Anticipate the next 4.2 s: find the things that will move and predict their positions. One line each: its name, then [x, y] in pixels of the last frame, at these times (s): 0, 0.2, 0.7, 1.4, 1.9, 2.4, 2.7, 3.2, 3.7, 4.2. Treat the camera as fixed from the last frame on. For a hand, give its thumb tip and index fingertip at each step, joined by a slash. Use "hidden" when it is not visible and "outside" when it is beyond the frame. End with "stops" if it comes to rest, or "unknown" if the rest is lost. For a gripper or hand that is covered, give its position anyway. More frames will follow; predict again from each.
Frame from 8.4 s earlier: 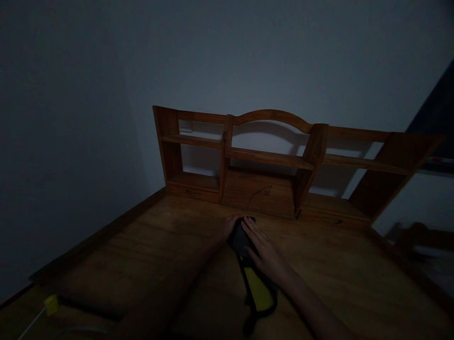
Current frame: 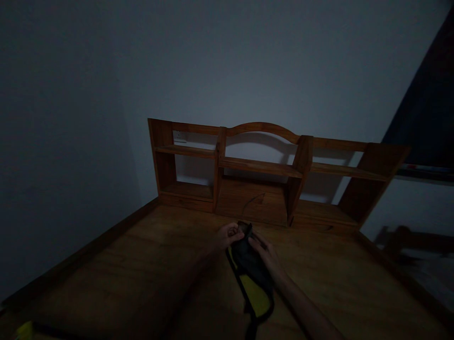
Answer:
gray and yellow cleaning cloth: [254, 276] [253, 276] [253, 279] [262, 262] [258, 266] [258, 270] [257, 269] [258, 268] [256, 270] [254, 269]
left hand: [245, 236]/[242, 235] [244, 238]/[246, 233] [243, 241]/[249, 234] [243, 243]/[253, 235] [243, 241]/[244, 236] unknown
right hand: [251, 239]/[248, 230] [255, 238]/[253, 233] [259, 236]/[255, 238] [269, 233]/[269, 224] [254, 248]/[246, 232] [250, 252]/[243, 234] [253, 251]/[241, 237] stops

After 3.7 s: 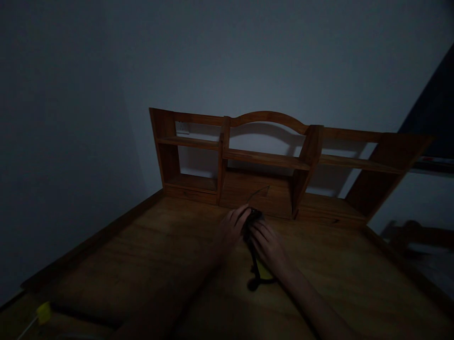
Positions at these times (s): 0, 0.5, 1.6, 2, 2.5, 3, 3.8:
right hand: [255, 239]/[248, 228] [255, 241]/[246, 230] [254, 242]/[246, 232] [256, 241]/[246, 232] [255, 243]/[250, 236] stops

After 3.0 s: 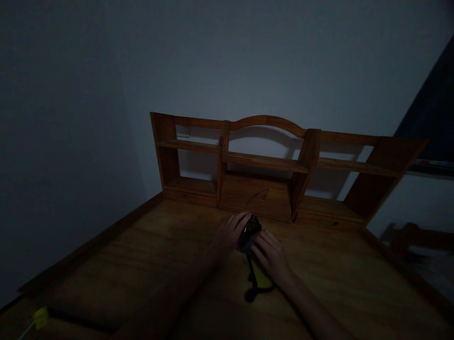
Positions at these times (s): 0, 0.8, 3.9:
left hand: [243, 230]/[251, 214] [245, 232]/[255, 219] [243, 216]/[250, 228]

